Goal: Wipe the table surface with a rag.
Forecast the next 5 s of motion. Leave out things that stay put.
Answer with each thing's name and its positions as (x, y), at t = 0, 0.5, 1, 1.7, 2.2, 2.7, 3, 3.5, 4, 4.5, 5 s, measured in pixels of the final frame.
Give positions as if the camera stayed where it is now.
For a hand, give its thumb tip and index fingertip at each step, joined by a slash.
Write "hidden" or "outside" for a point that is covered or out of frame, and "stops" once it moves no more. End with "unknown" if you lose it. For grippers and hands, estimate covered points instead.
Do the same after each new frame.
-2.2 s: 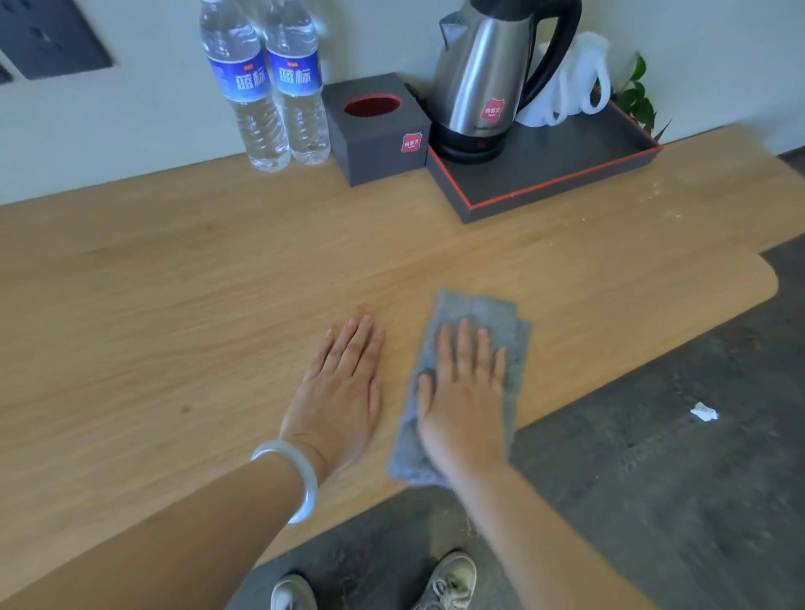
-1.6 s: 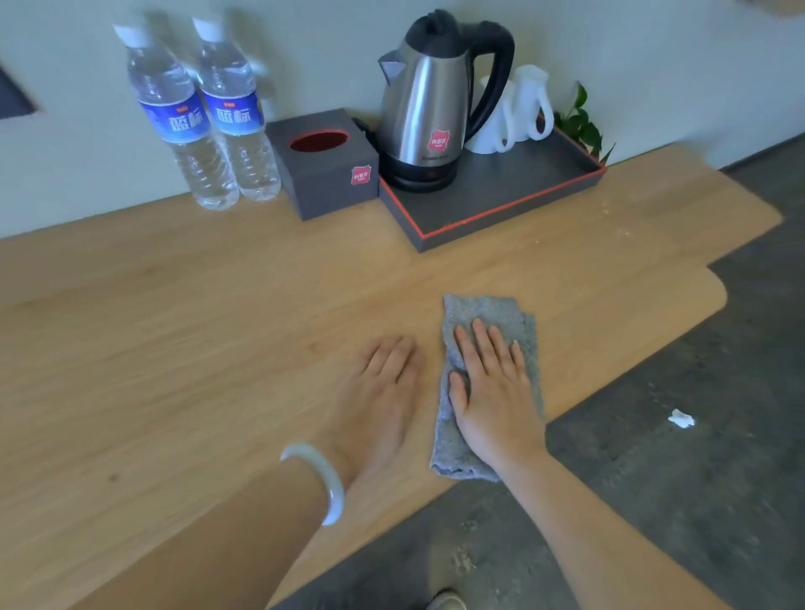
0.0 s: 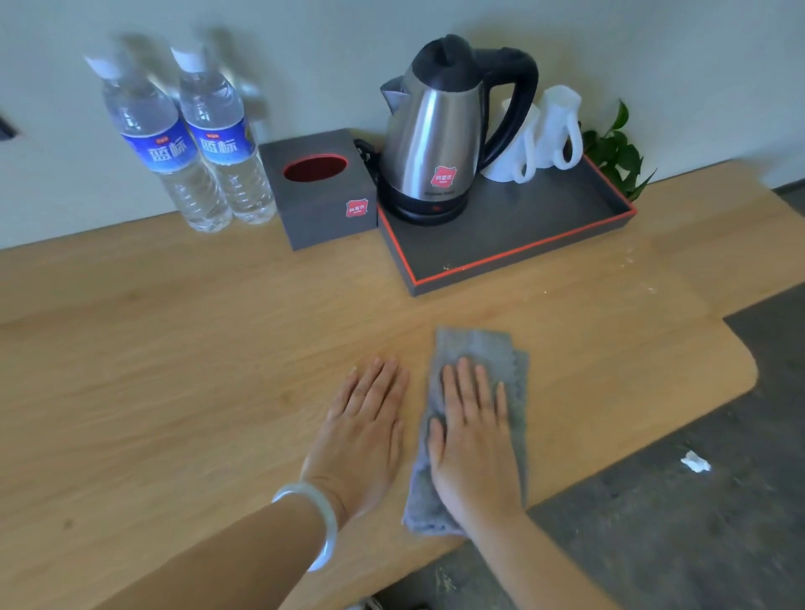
gray rag: (469, 428) (459, 398) (523, 352) (540, 331) (536, 324) (475, 362) (555, 333) (538, 357) (580, 388) (598, 366) (634, 357)
left hand: (397, 419)/(399, 369) (397, 419)/(395, 377) (423, 387)/(408, 344) (423, 358)/(402, 315) (420, 358)/(401, 318) (418, 359)/(401, 320) (417, 358)/(400, 320) (497, 344)/(489, 309) (514, 338)/(488, 301) stops
right hand: (439, 415)/(456, 367) (428, 396)/(430, 348) (501, 344)/(500, 308) (520, 317)/(525, 291) (514, 310)/(514, 282) (445, 357)/(430, 316) (529, 324)/(535, 291) (519, 348)/(511, 310) (554, 379)/(555, 337) (564, 350)/(581, 315) (600, 337)/(629, 318)

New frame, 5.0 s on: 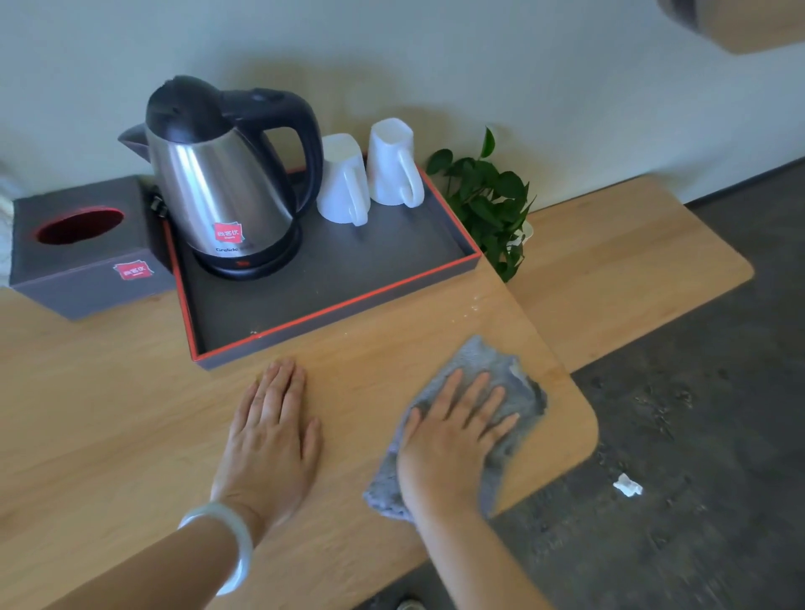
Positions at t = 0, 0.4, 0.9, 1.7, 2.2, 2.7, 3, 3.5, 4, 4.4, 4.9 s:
gray rag: (460, 428) (455, 374) (380, 382) (485, 327) (471, 347) (513, 343) (474, 278) (482, 280) (527, 360) (492, 388) (497, 354)
left hand: (313, 417)/(295, 374) (315, 404)/(307, 371) (318, 400)/(311, 364) (322, 396)/(312, 359) (426, 344)/(432, 300) (437, 331)/(438, 299) (439, 335)/(437, 303) (436, 336)/(435, 300) (434, 340)/(427, 311) (261, 455)/(244, 414) (252, 459)/(235, 416)
right hand: (421, 407)/(464, 378) (418, 360)/(454, 323) (343, 371)/(331, 337) (459, 315)/(479, 284) (434, 337)/(440, 302) (507, 324)/(496, 297) (468, 249)/(449, 218) (467, 241)/(452, 217) (518, 347)/(514, 306) (454, 387)/(465, 342) (472, 345)/(481, 310)

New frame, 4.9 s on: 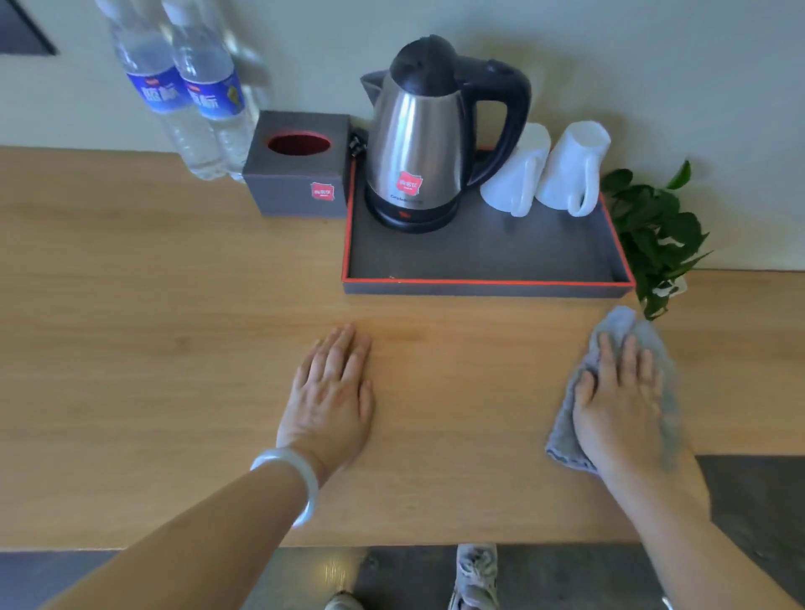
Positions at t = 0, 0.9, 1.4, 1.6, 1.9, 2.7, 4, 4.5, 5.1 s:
gray rag: (616, 392) (462, 370) (295, 332) (329, 350) (305, 300) (305, 309) (305, 236) (291, 257) (272, 286)
dark gray tissue box: (299, 162) (299, 162) (299, 162) (299, 162) (299, 162) (245, 201) (188, 203) (264, 213) (309, 157)
left hand: (361, 381)/(357, 341) (233, 318)/(240, 287) (227, 319)/(237, 285) (231, 321)/(240, 289) (213, 311)/(242, 297) (221, 244)/(236, 208) (169, 244)/(186, 201) (233, 245)/(261, 206) (284, 177)/(300, 137)
right hand: (594, 371)/(614, 343) (426, 352)/(458, 331) (259, 326)/(269, 285) (304, 340)/(325, 307) (275, 293)/(300, 266) (289, 281)/(316, 276) (273, 233)/(278, 208) unknown

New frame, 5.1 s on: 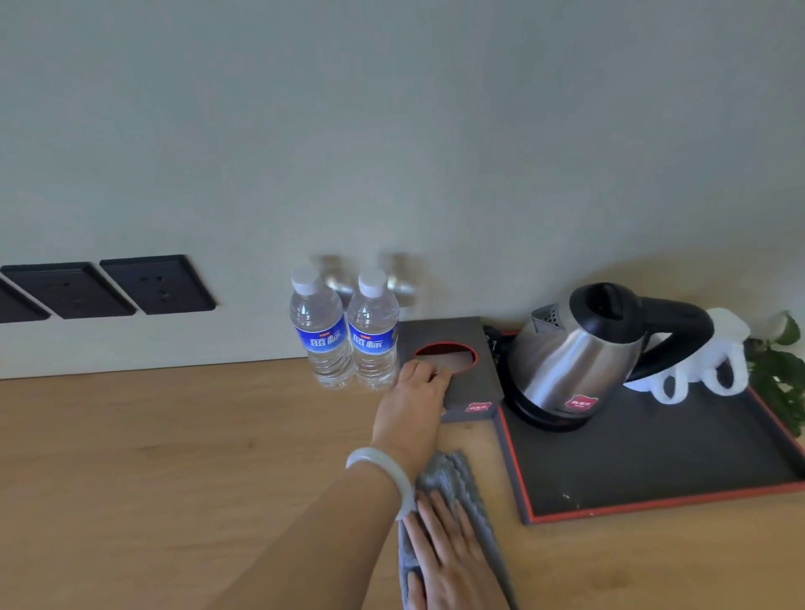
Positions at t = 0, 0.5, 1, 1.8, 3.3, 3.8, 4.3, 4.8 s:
gray rag: (449, 535) (417, 497) (405, 494) (365, 473) (400, 514) (407, 504) stops
water bottle with blue label: (321, 331) (321, 331) (321, 307) (201, 350) (276, 316) (305, 332) (307, 331) (317, 327)
water bottle with blue label: (374, 333) (374, 333) (376, 313) (273, 354) (330, 334) (366, 329) (377, 333) (370, 331)
left hand: (438, 399)/(450, 357) (382, 329)/(337, 285) (396, 288)/(366, 274) (239, 312)/(219, 314) (313, 281)/(271, 271) (366, 285)/(343, 283) (393, 296)/(339, 273) (320, 272)/(345, 283)
right hand: (409, 566)/(404, 501) (382, 531)/(382, 474) (365, 531)/(363, 472) (329, 472)/(350, 431) (378, 497)/(395, 464) (375, 499)/(378, 449) stops

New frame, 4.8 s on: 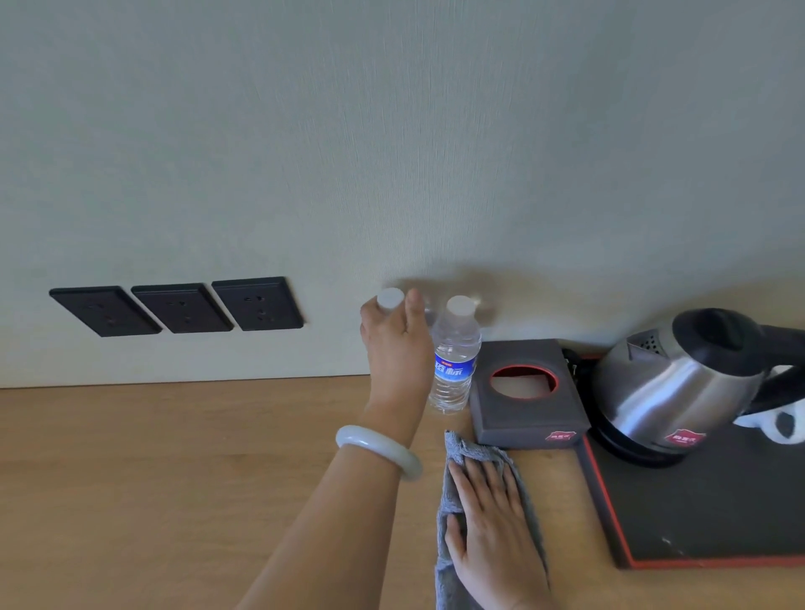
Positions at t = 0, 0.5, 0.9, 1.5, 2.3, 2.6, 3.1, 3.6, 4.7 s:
gray rag: (488, 528) (487, 529) (489, 518) (489, 521) (405, 570) (527, 553) outside outside outside
left hand: (411, 294)/(431, 304) (390, 355)/(386, 331) (456, 404)/(454, 415) (441, 425)/(446, 416) (293, 546)/(297, 498) (297, 545)/(298, 495) outside/(236, 601) outside/(233, 598) outside
right hand: (455, 524)/(456, 474) (454, 522)/(455, 474) (455, 523)/(455, 476) (454, 521)/(456, 478) (377, 563)/(373, 507) (491, 537)/(515, 488) outside/(592, 605) outside outside

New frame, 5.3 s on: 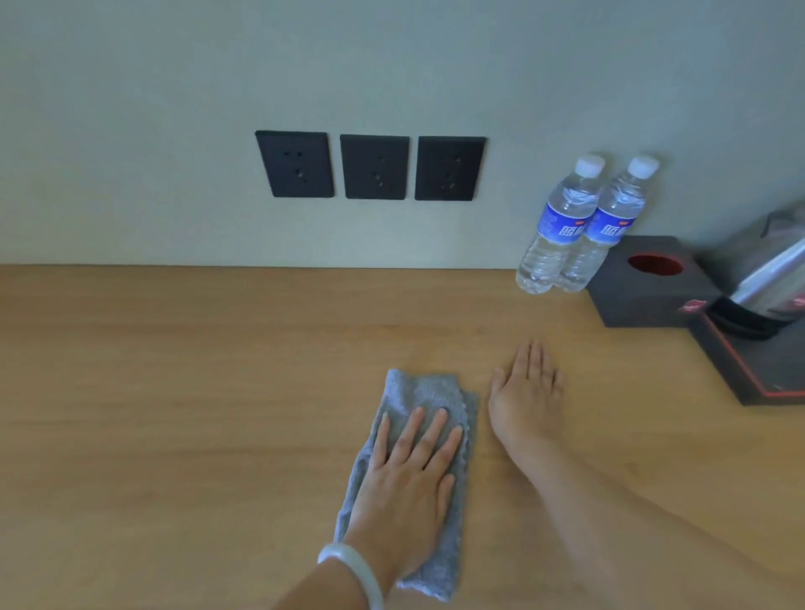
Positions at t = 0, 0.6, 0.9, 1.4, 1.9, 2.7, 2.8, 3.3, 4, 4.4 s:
gray rag: (409, 478) (467, 312) (357, 312) (420, 433) (270, 522) (214, 507) (302, 467) (72, 415) (122, 404) (252, 313)
left hand: (447, 478)/(451, 432) (494, 301)/(494, 278) (383, 302)/(378, 277) (454, 431)/(446, 384) (313, 506)/(280, 458) (255, 492)/(236, 441) (337, 460)/(332, 407) (102, 395)/(90, 359) (155, 394)/(167, 359) (267, 300)/(280, 276)
right hand: (505, 365)/(534, 342) (511, 359)/(535, 331) (506, 359)/(534, 334) (489, 354)/(520, 332) (335, 403)/(356, 363) (348, 395)/(365, 363) (356, 392)/(369, 361) (344, 398)/(370, 360) (291, 323)/(332, 304) (294, 324)/(332, 300)

